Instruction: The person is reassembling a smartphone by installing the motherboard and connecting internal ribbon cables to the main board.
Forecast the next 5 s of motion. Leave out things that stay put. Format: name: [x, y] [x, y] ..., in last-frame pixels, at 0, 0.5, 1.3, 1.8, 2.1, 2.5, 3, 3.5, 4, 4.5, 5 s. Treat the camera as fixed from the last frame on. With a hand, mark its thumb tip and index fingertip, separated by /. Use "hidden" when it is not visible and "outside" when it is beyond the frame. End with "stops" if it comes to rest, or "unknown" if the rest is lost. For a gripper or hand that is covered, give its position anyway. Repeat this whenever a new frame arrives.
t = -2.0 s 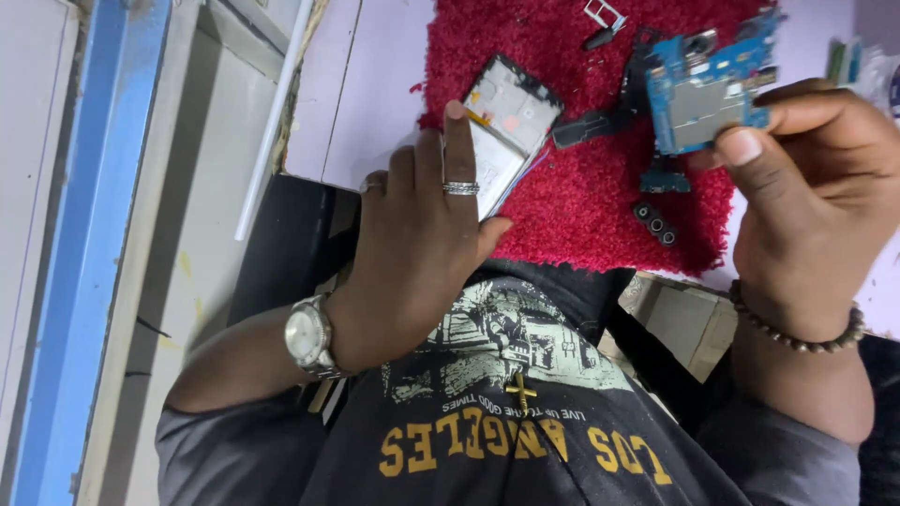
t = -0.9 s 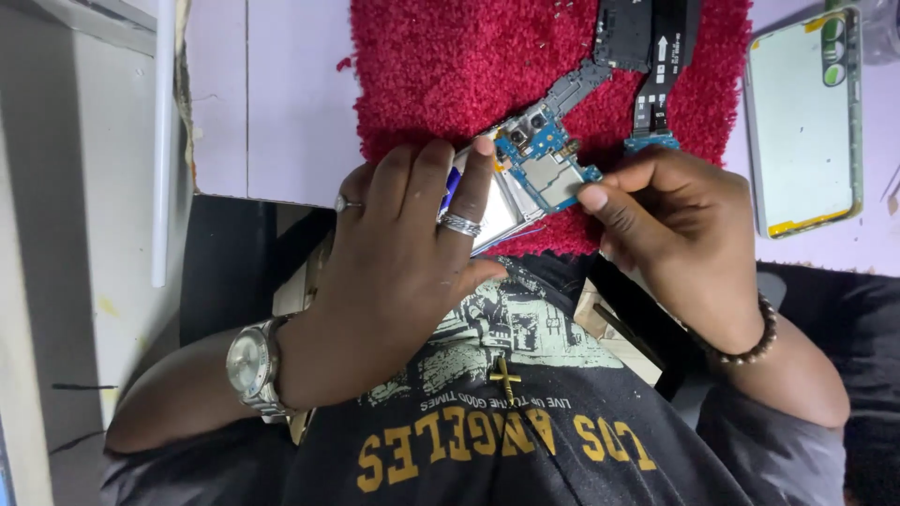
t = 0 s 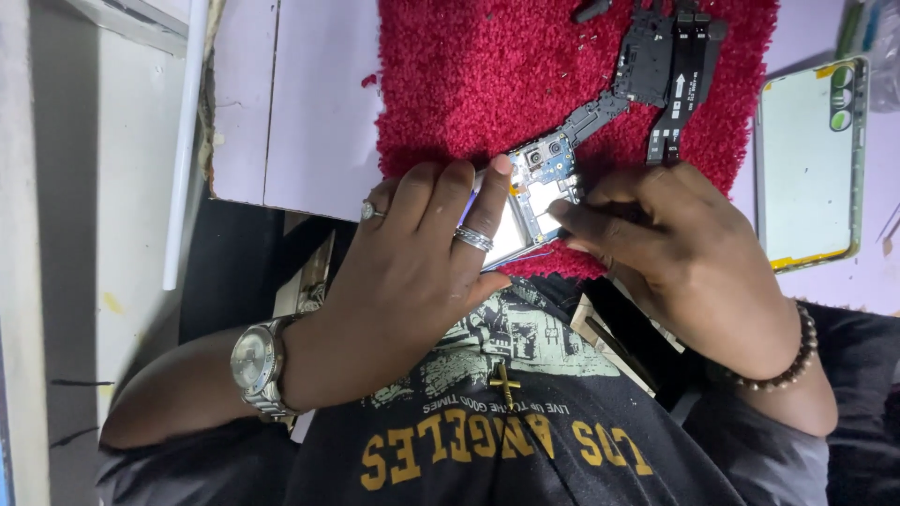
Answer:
left hand: [507, 274]/[505, 164] [506, 277]/[502, 157] [500, 273]/[506, 175] [499, 272]/[505, 174] [500, 268]/[501, 173] [500, 271]/[499, 171] [497, 276]/[497, 174] [501, 274]/[502, 174] [507, 276]/[519, 193] stops
right hand: [587, 244]/[564, 209] [602, 225]/[584, 189] [581, 226]/[571, 192] [554, 221]/[531, 196] [552, 219]/[522, 191] [546, 222]/[522, 191] [554, 216]/[524, 199] [573, 232]/[554, 214] [581, 235]/[556, 222] [598, 212]/[586, 185] [604, 212]/[572, 183]

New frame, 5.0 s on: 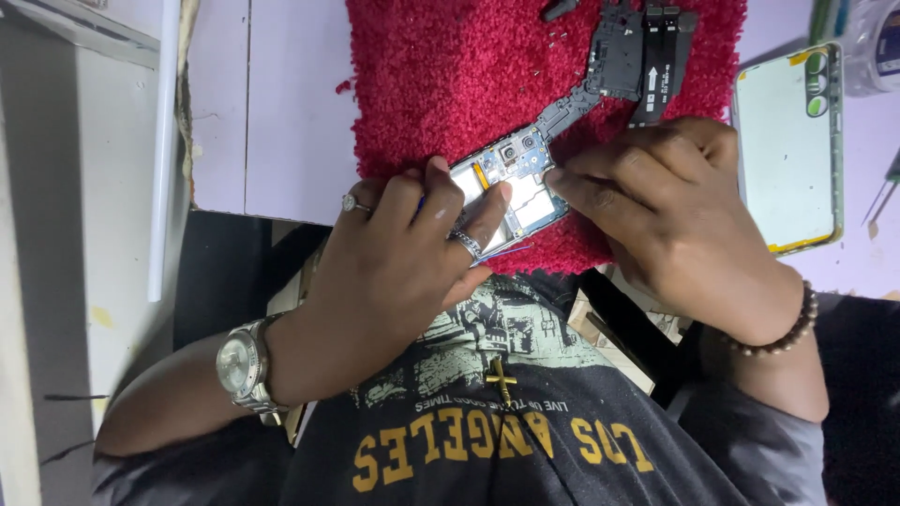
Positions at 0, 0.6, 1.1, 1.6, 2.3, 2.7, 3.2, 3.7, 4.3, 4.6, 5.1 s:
blue phone motherboard: [523, 183] [508, 213] [508, 211] [508, 211] [510, 207] [512, 204] [506, 198] stops
open phone chassis with battery: [461, 218] [438, 220] [440, 220] [436, 219] stops
left hand: [488, 275]/[496, 186] [433, 250]/[484, 214] [461, 270]/[488, 174] [470, 261]/[464, 165] [470, 264]/[477, 265] [479, 262]/[479, 251] [471, 286]/[477, 244] [470, 287]/[474, 244] [472, 278]/[473, 243] [474, 274]/[476, 243] [476, 281]/[475, 245]
right hand: [582, 204]/[550, 176] [547, 231]/[535, 218] [546, 234]/[521, 217] [544, 234]/[525, 216] [549, 223]/[526, 208] [548, 228]/[522, 213] [530, 268]/[513, 246] [529, 276]/[507, 251] [530, 275]/[504, 248] [529, 274]/[505, 249] [522, 267]/[501, 246]

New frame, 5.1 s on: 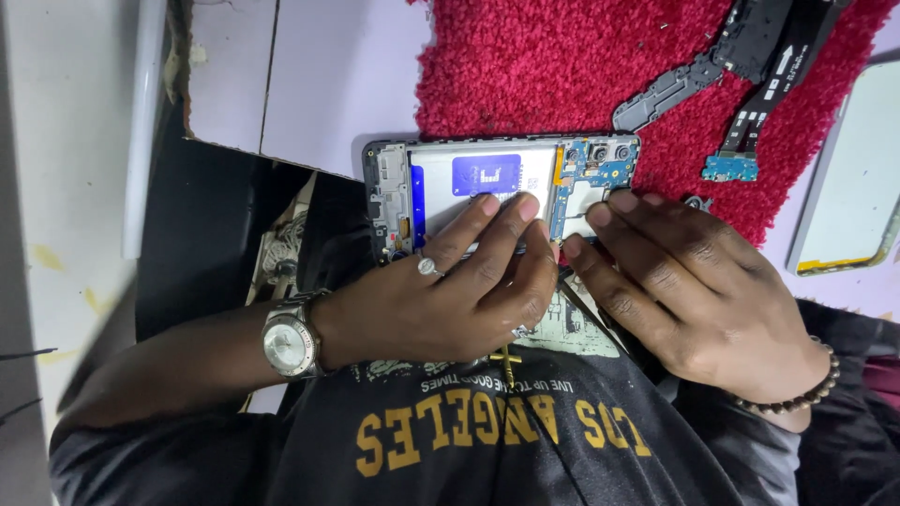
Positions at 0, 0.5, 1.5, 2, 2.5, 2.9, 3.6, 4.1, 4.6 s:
blue phone motherboard: [595, 184] [597, 183] [600, 189] [618, 205] [572, 193] [510, 210] [513, 174] [519, 163] [515, 155]
open phone chassis with battery: [499, 194] [501, 193] [503, 195] [527, 205] [491, 242] [510, 291] [552, 236] [549, 228] [540, 223]
left hand: [542, 282]/[544, 239] [543, 287]/[547, 244] [549, 283]/[548, 239] [506, 259]/[473, 120] [509, 318]/[429, 199] [527, 463]/[503, 289] [510, 261]/[527, 235] [520, 257]/[525, 197] [480, 237]/[516, 188]
right hand: [597, 272]/[576, 244] [591, 267]/[577, 245] [593, 265]/[586, 249] [664, 270]/[668, 258] [499, 357]/[464, 322] [546, 352]/[501, 301] [611, 248]/[621, 176] [588, 192]/[581, 172] [576, 190]/[562, 167]

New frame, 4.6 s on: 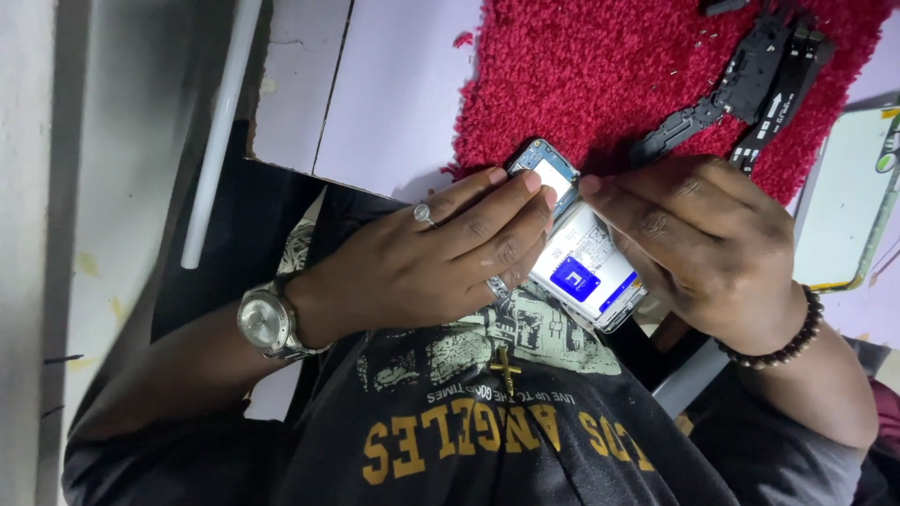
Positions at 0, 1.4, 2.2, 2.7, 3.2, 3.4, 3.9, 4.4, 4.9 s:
blue phone motherboard: [546, 177] [537, 174] [531, 172] [533, 172] [533, 174] [532, 173] [532, 176] [544, 179] [548, 210]
open phone chassis with battery: [567, 239] [555, 239] [547, 238] [547, 239] [547, 239] [546, 240] [553, 241] [564, 247] [571, 258]
left hand: [512, 251]/[546, 207] [510, 251]/[530, 214] [515, 252]/[536, 212] [508, 254]/[531, 217] [509, 251]/[535, 218] [510, 254]/[539, 217] [505, 268]/[533, 218] [526, 280]/[498, 248] [530, 286]/[527, 193]
right hand: [599, 211]/[588, 190] [616, 193]/[575, 182] [605, 197]/[568, 174] [591, 182]/[575, 188] [598, 197]/[570, 183] [592, 198]/[570, 182] [600, 197]/[572, 182] [599, 224]/[583, 193] [597, 275]/[581, 255]

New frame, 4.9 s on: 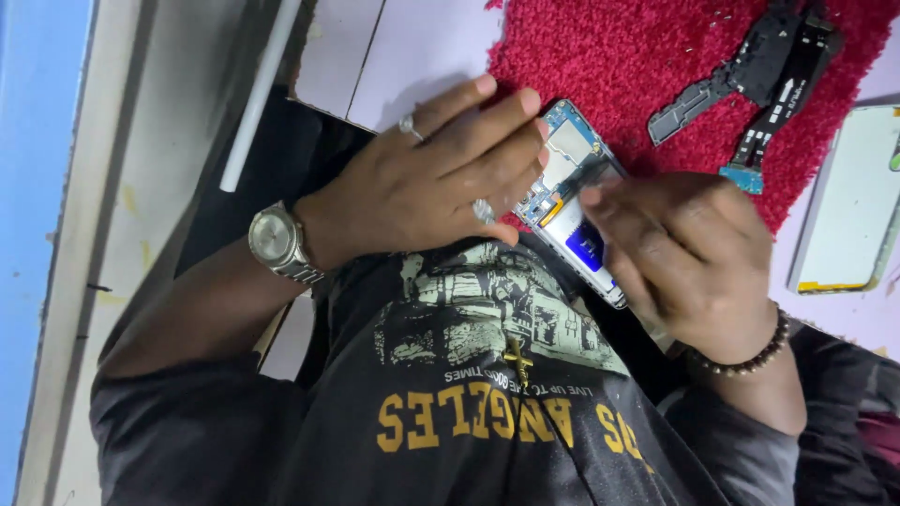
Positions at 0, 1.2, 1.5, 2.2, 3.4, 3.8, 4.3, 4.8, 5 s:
blue phone motherboard: [560, 160] [550, 156] [551, 157] [568, 143] [558, 146] [547, 160] [547, 160] [491, 156] [503, 146]
open phone chassis with battery: [581, 208] [562, 196] [570, 201] [609, 203] [629, 190] [650, 198] [624, 193] [607, 187] [619, 195]
left hand: [540, 247]/[541, 143] [513, 154]/[539, 138] [509, 181]/[523, 144] [523, 162]/[565, 162] [538, 167]/[555, 167] [533, 181]/[565, 169] [533, 181]/[555, 159] [513, 229]/[524, 154] [531, 278]/[546, 177]
right hand: [605, 219]/[590, 200] [566, 216]/[533, 189] [577, 217]/[535, 192] [629, 208]/[608, 174] unknown

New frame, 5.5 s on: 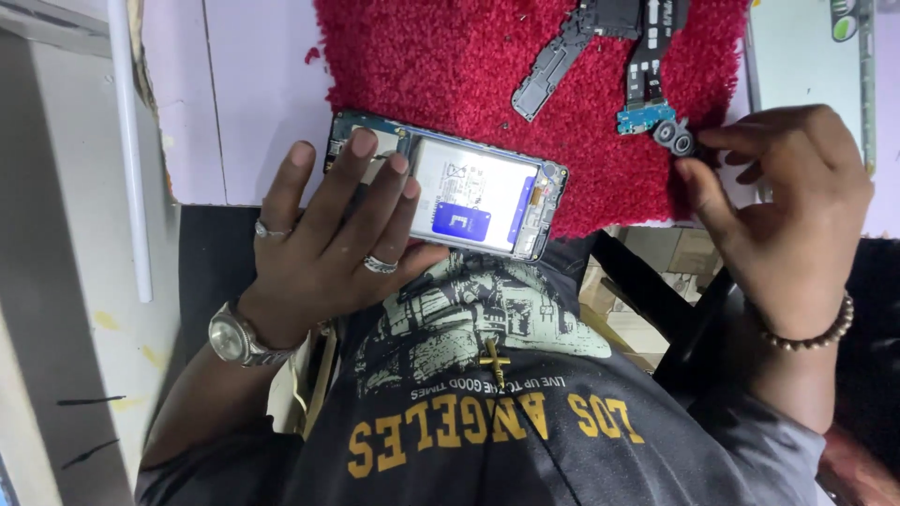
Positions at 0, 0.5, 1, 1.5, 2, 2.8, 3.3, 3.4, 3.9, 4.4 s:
blue phone motherboard: [366, 160] [358, 170] [355, 172] [357, 165] [349, 169] stops
open phone chassis with battery: [447, 187] [439, 188] [429, 197] [439, 198] [432, 194] stops
small blue charging board with black ribbon cables: [648, 56] [648, 56] [648, 56] [648, 56] [648, 56] [662, 59] [637, 148] [639, 170] [672, 122] [691, 138]
left hand: [456, 252]/[411, 187] [511, 294]/[477, 216] [529, 313]/[498, 203] [530, 273]/[529, 146] [532, 256]/[527, 142] [536, 246]/[528, 145] [626, 212]/[671, 133] [649, 220]/[671, 165] [688, 188]/[667, 199] [662, 192]/[667, 200]
right hand: [673, 161]/[710, 144] [563, 214]/[587, 181] [567, 173]/[579, 191] [605, 82]/[619, 78] [827, 81]/[848, 73] [644, 130]/[738, 84] [648, 187]/[711, 132] [652, 203]/[705, 144] [657, 210]/[760, 149] [657, 206]/[752, 157]

